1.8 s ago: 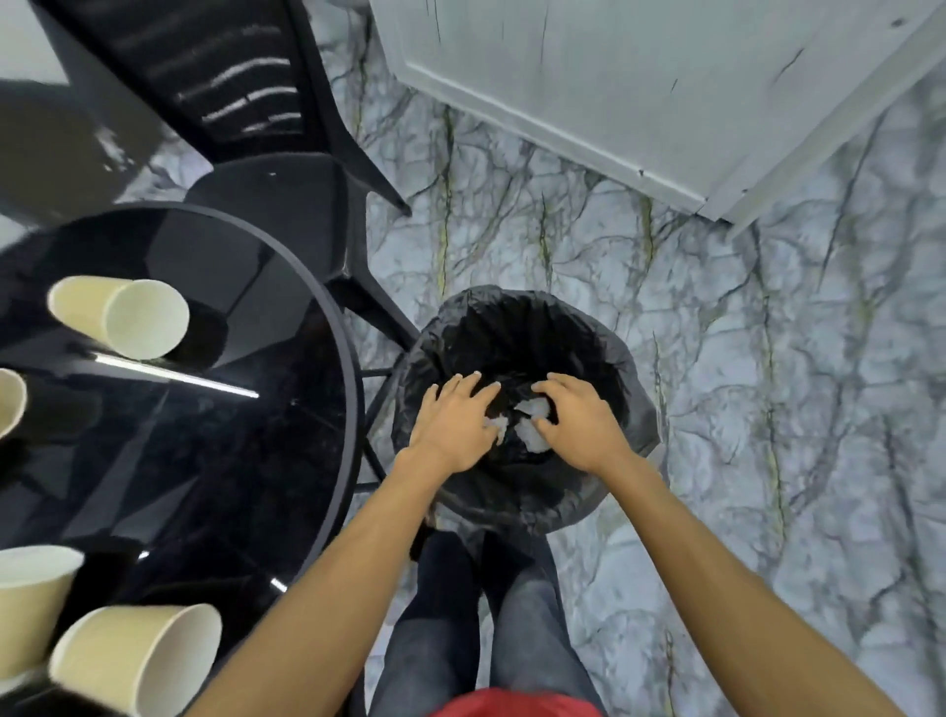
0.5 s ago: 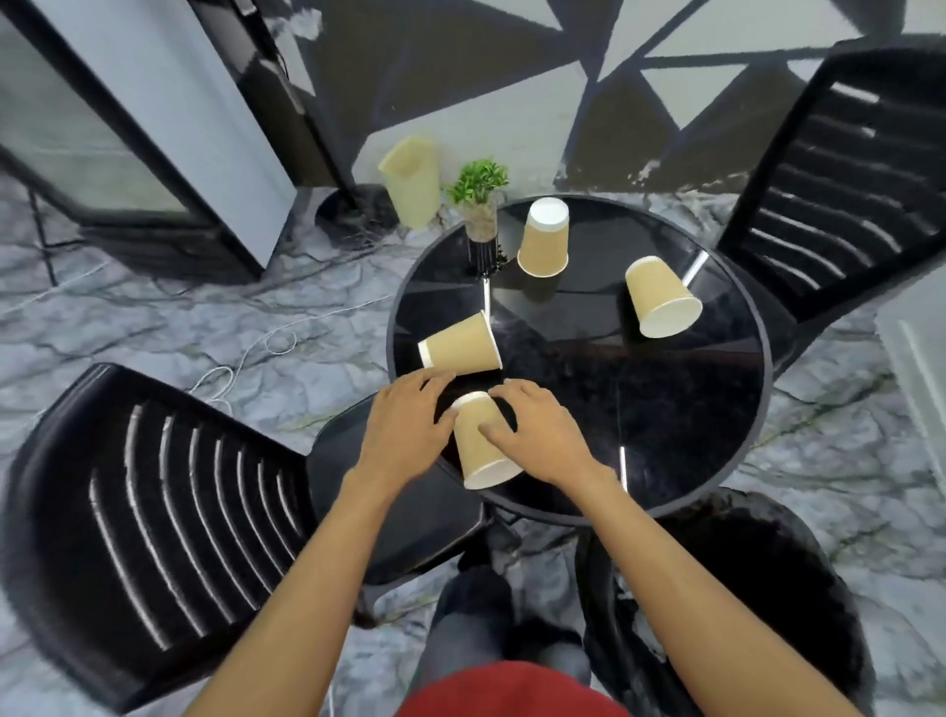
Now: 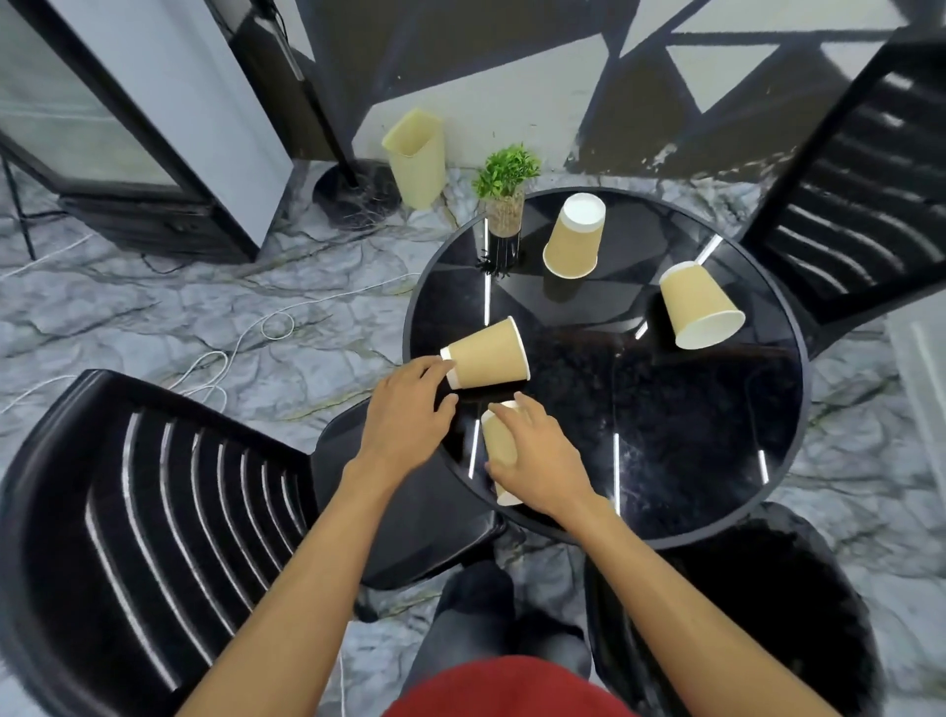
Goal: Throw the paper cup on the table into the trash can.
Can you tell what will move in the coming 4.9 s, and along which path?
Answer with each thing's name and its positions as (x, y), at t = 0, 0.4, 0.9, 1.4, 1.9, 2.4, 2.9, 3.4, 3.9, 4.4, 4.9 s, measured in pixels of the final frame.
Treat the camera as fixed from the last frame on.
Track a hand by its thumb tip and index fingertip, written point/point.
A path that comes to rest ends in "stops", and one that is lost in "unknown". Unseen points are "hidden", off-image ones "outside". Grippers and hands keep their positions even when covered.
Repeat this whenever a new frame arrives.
tan paper cup: (488, 355) (495, 355) (500, 358) (531, 341) (639, 382) (786, 507) (753, 569) (652, 600) (629, 594) stops
tan paper cup: (504, 448) (561, 413) (566, 384) (593, 382) (698, 451) (831, 600) (785, 661) (674, 639) (671, 611) stops
left hand: (449, 393)/(448, 359) (482, 361)/(483, 317) (510, 380)/(509, 309) (543, 359)/(550, 285) (668, 414)/(706, 341) (871, 582)/outside (854, 647)/(909, 595) (716, 634)/(733, 602) (836, 622)/(856, 584) (760, 452)/(776, 402) (604, 343)/(609, 301)
right hand: (490, 461)/(497, 402) (543, 415)/(558, 359) (551, 374)/(567, 322) (584, 367)/(608, 316) (718, 442)/(766, 398) (934, 633)/outside (902, 696)/outside (751, 685)/(777, 681) (871, 666)/(899, 647) (801, 483)/(831, 452) (672, 376)/(688, 345)

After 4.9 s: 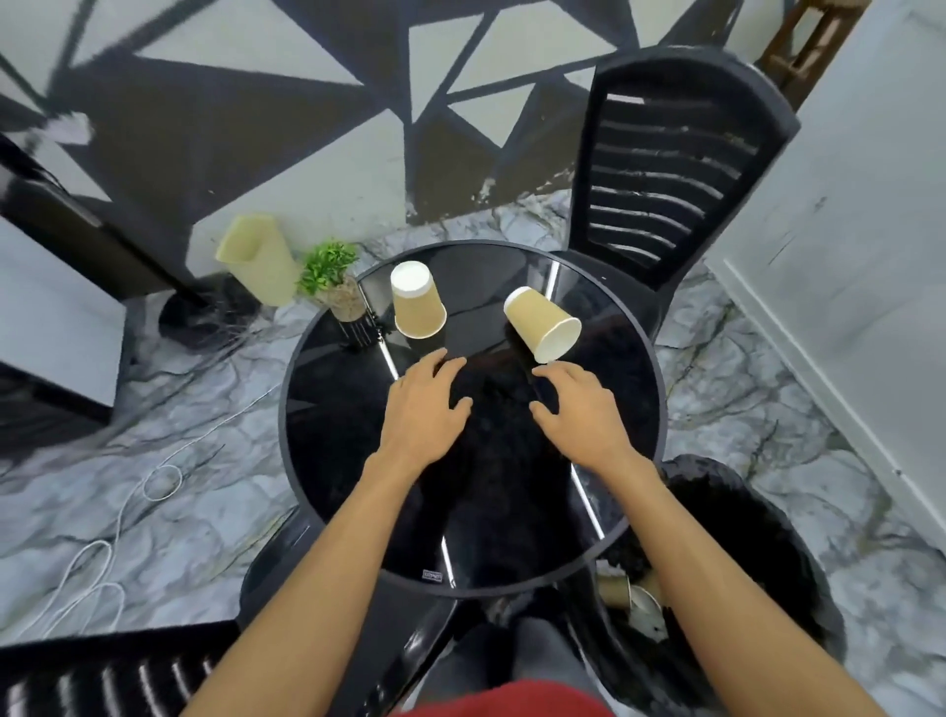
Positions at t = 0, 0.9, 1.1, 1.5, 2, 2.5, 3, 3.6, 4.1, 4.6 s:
tan paper cup: (417, 299) (425, 298) (427, 310) (431, 329) (475, 366) (596, 415) (704, 510) (691, 539) (633, 561) (652, 554)
tan paper cup: (541, 324) (525, 325) (522, 330) (531, 348) (563, 381) (674, 466) (789, 577) (776, 597) (671, 603) (677, 600)
left hand: (466, 394)/(457, 353) (446, 291)/(436, 251) (442, 293)/(439, 265) (437, 303)/(440, 290) (481, 339)/(484, 327) (627, 401)/(635, 391) (806, 528)/(818, 517) (813, 554)/(820, 544) (701, 581)/(709, 543) (747, 563)/(747, 535)
right hand: (532, 400)/(536, 366) (514, 317)/(514, 290) (505, 321)/(503, 282) (523, 342)/(506, 305) (547, 373)/(542, 329) (669, 463)/(676, 416) (840, 585)/(862, 538) (849, 599)/(873, 564) (746, 634)/(759, 613) (783, 610)/(782, 591)

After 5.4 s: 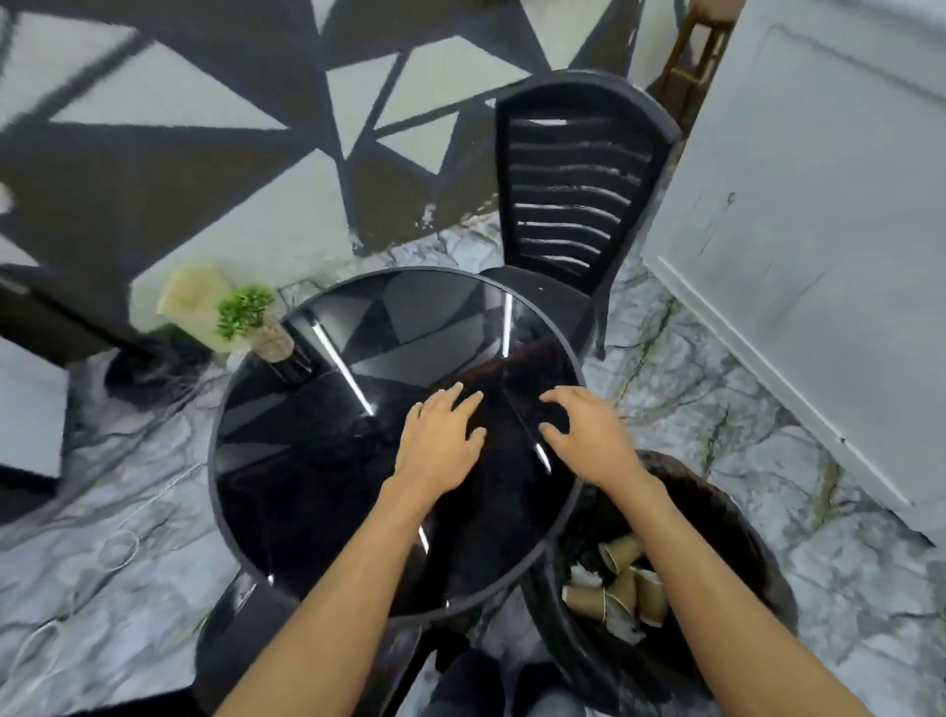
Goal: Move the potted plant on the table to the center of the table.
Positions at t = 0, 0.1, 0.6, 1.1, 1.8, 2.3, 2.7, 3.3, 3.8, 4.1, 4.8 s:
small green potted plant: (256, 322) (256, 322) (256, 322) (256, 322) (252, 322) (269, 317) (321, 331) (374, 367) (384, 370) stops
left hand: (486, 425)/(481, 385) (436, 423)/(429, 386) (305, 423)/(291, 394) (269, 396)/(252, 375) (273, 397)/(258, 376) (281, 396)/(266, 375) (307, 409)/(295, 385) (341, 437)/(331, 409) (345, 441)/(338, 414) stops
right hand: (547, 427)/(547, 399) (501, 419)/(502, 390) (363, 394)/(360, 368) (287, 343)/(288, 316) (247, 343)/(268, 314) (264, 339)/(283, 309) (314, 357)/(333, 325) (366, 393)/(384, 361) (375, 398)/(392, 366) (377, 397)/(394, 364) (383, 398)/(400, 364)

